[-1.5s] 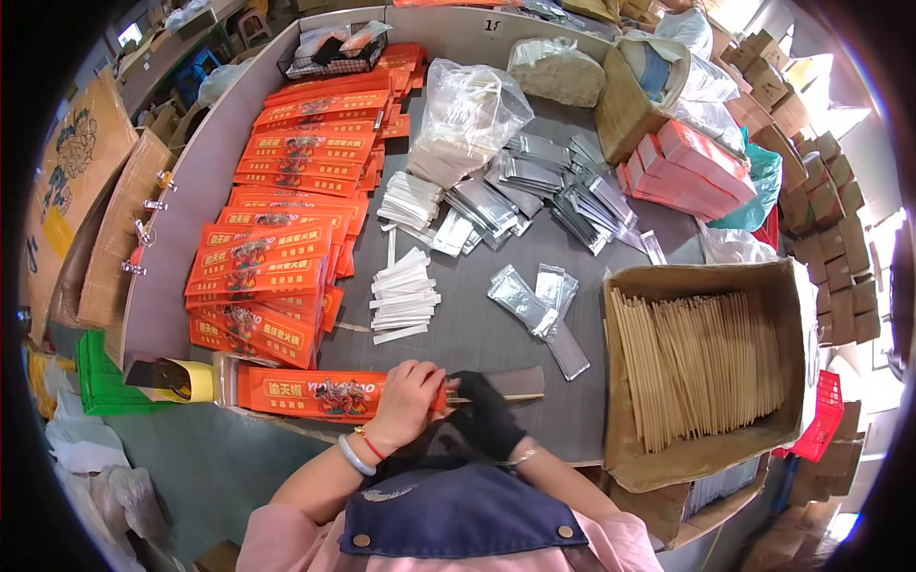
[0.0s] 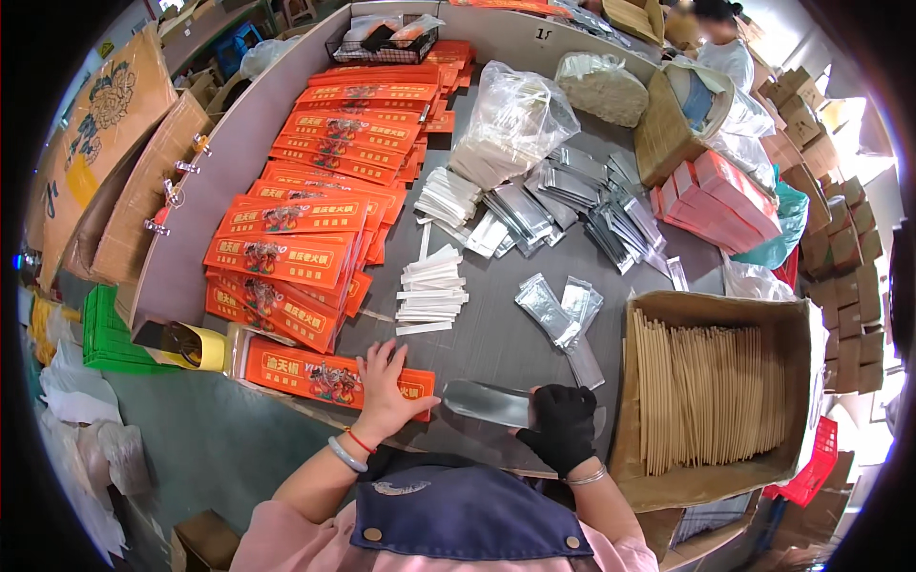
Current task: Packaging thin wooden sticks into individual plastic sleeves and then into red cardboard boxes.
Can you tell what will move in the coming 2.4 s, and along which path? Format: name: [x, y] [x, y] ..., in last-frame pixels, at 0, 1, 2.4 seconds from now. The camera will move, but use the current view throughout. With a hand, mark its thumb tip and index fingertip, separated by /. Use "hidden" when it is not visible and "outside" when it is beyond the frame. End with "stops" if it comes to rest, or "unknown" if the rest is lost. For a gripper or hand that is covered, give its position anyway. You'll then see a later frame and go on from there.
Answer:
red printed chopstick sleeve: [346, 382] [345, 382] [369, 384]
shiny flat guide strip: [490, 403] [527, 392] [527, 392]
small silver plastic packet: [547, 310] [498, 336] hidden
left hand: [438, 402]/[404, 348] [480, 347]/[482, 334] [455, 411]/[468, 370]
right hand: [510, 432]/[533, 394] [631, 400]/[649, 395] [470, 411]/[477, 390]

